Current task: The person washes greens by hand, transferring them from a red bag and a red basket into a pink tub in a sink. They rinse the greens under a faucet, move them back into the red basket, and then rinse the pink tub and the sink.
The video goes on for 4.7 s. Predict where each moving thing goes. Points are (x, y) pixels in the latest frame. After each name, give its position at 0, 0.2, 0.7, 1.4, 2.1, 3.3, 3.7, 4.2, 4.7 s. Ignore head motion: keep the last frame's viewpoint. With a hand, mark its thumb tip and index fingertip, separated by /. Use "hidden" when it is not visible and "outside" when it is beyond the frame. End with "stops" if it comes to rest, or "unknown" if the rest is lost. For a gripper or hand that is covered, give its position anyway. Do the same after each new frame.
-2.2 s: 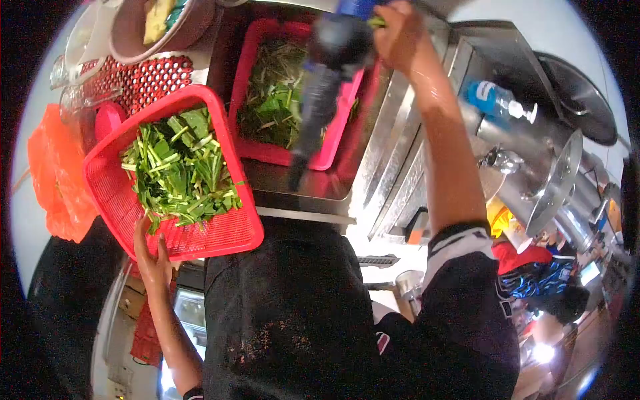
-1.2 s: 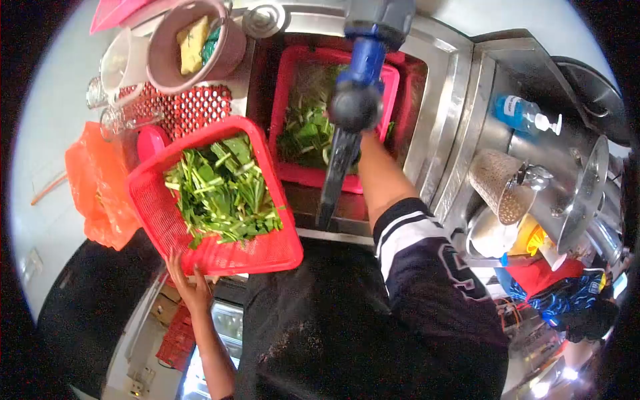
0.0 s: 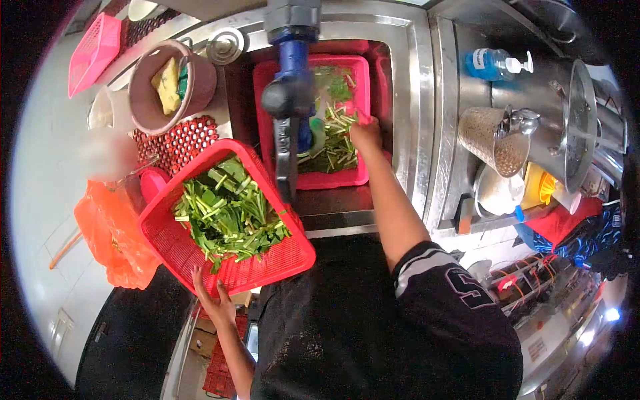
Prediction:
red plastic basket: (227, 218) (228, 219) (228, 220) (223, 222) (220, 226) (234, 219) (240, 224) (238, 220) (234, 212)
bunch of chopped leafy greens: (330, 130) (330, 130) (330, 130) (335, 137) (313, 199) (311, 125) (322, 148) (319, 141) (322, 140)
left hand: (217, 282)/(200, 269) (217, 282)/(203, 271) (218, 280)/(210, 269) (217, 281)/(209, 270) (193, 276)/(185, 264) (191, 276)/(182, 270) (192, 277)/(182, 274) (190, 276)/(182, 271) (191, 275)/(183, 268)
right hand: (350, 120)/(368, 119) (355, 138)/(373, 130) (326, 131)/(341, 104) (287, 173)/(289, 143) (320, 207)/(318, 169) (323, 77)/(334, 69) (296, 136)/(301, 125) (284, 159)/(288, 137) (291, 158)/(294, 142)

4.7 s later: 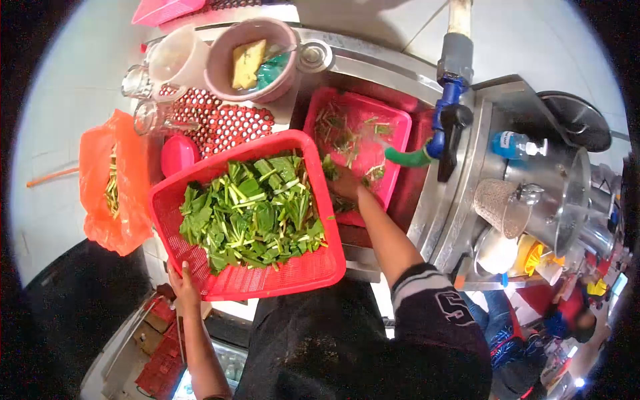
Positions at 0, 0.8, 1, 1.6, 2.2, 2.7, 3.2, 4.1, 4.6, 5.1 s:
red plastic basket: (250, 215) (264, 200) (264, 200) (243, 221) (241, 234) (242, 231) (256, 206) (253, 203) (228, 226) (232, 243)
bunch of chopped leafy greens: (338, 180) (340, 144) (333, 157) (333, 157) (327, 164) (316, 189) (370, 188) (355, 162) (355, 162) (340, 186)
left hand: (182, 263)/(175, 252) (180, 267)/(174, 254) (183, 265)/(178, 252) (182, 260)/(177, 250) (181, 262)/(174, 251) (183, 261)/(175, 250) (184, 262)/(178, 249) (182, 274)/(175, 263) (177, 276)/(169, 268) (178, 278)/(168, 272)
right hand: (321, 184)/(326, 170) (261, 256)/(269, 225) (271, 268)/(279, 247) (363, 135)/(367, 132) (329, 181)/(333, 174) (299, 181)/(301, 175) (370, 184)/(366, 169) (370, 174)/(366, 169) (371, 125)/(365, 123) (326, 168)/(331, 165)

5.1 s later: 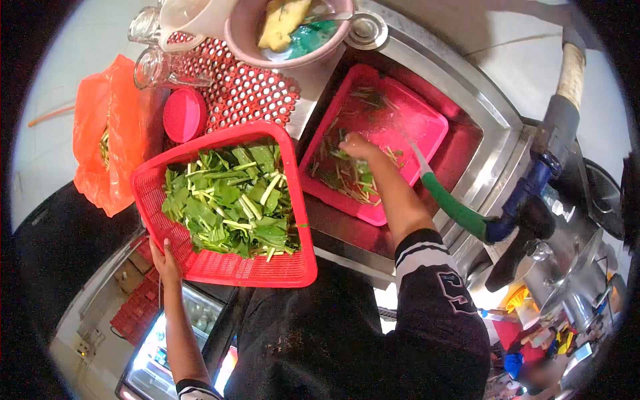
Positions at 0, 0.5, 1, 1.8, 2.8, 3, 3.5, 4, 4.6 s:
red plastic basket: (227, 205) (228, 202) (246, 181) (231, 189) (231, 201) stops
black faucet lever handle: (522, 240) (522, 240) (522, 240) (522, 240) (522, 240) (522, 240) (522, 240) (522, 240) (545, 242)
bunch of chopped leafy greens: (352, 172) (321, 169) (368, 188) (377, 173) stops
left hand: (164, 240)/(155, 231) (165, 238)/(155, 229) (167, 240)/(164, 230) (167, 277)/(144, 259) (208, 269)/(186, 251) (208, 263)/(188, 245) (236, 268)/(228, 250) (468, 315)/(541, 311) (540, 252)/(553, 238)
right hand: (341, 149)/(347, 146) (317, 159)/(311, 166) (346, 180)/(340, 183) (203, 325)/(199, 311) (608, 281)/(601, 286) (608, 277)/(602, 279) (435, 226)/(431, 230) (459, 186)/(452, 180) (410, 148)/(427, 139)

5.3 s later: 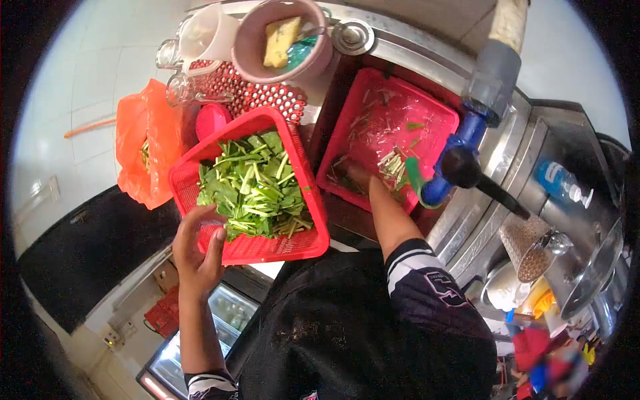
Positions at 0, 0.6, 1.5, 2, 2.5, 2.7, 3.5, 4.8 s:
bunch of chopped leafy greens: (345, 174) (361, 211) (357, 161) (357, 161) (337, 168) (334, 173) (282, 216) (377, 150)
left hand: (222, 228)/(213, 207) (215, 225)/(212, 213) (235, 227)/(220, 196) (246, 226)/(223, 192) (248, 230)/(223, 195) (248, 230)/(222, 194) (196, 220)/(185, 192) (384, 141)/(380, 139)
right hand: (338, 156)/(333, 162) (357, 179)/(347, 186) (418, 129)/(430, 122) (367, 144)/(370, 148) (340, 160)/(331, 165) (338, 161)/(330, 168) (210, 206)/(212, 190) (386, 151)/(390, 153)

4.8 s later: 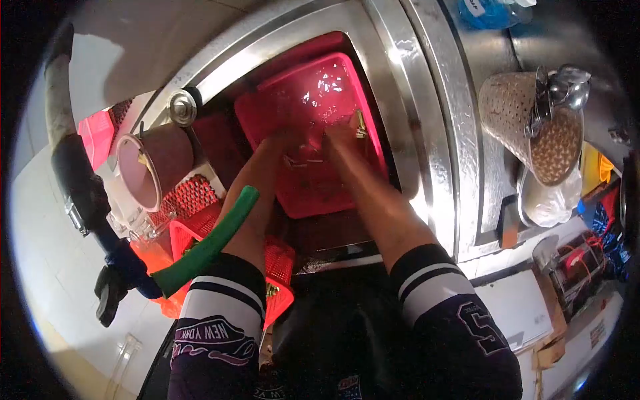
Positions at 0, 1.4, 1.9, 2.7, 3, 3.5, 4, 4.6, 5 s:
bunch of chopped leafy greens: (315, 148) (303, 201) (231, 295) (235, 269) stops
left hand: (307, 139)/(305, 139) (286, 211)/(292, 214) (217, 328)/(207, 314) (288, 127)/(286, 119) (310, 127)/(305, 129) (329, 155)/(328, 165) (342, 162)/(340, 174) (221, 286)/(221, 271) (199, 316)/(191, 303)
right hand: (330, 137)/(337, 135) (295, 199)/(283, 208) (221, 331)/(220, 323) (300, 96)/(299, 88) (311, 92)/(315, 89) (337, 145)/(339, 140) (335, 159)/(329, 169) (217, 286)/(215, 279) (220, 331)/(217, 324)

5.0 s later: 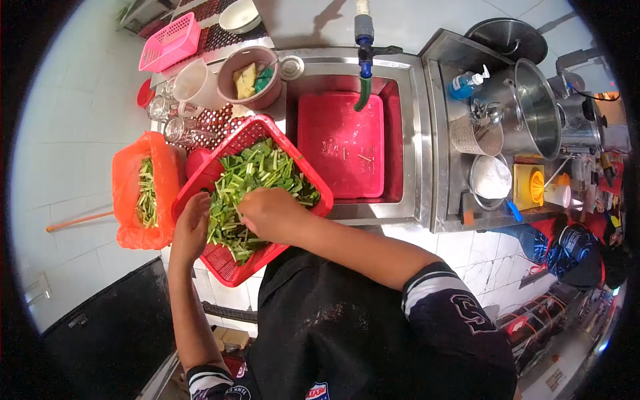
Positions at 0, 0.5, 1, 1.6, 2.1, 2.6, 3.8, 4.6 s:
pink plastic tub: (341, 145) (341, 145) (341, 145) (341, 145) (341, 145) (344, 142) (359, 130) (397, 132)
left hand: (205, 215)/(208, 195) (224, 215)/(213, 190) (225, 220)/(218, 211) (223, 229)/(219, 223) (202, 225)/(193, 213) (197, 246)/(183, 235) (215, 257)/(216, 244) (218, 257)/(218, 241)
right hand: (246, 217)/(247, 206) (355, 172)/(356, 164) (332, 132)/(337, 130) (306, 160)/(303, 163) (235, 172)/(237, 170) (368, 160)/(375, 162) (354, 157)/(362, 152) (418, 114)/(429, 113)

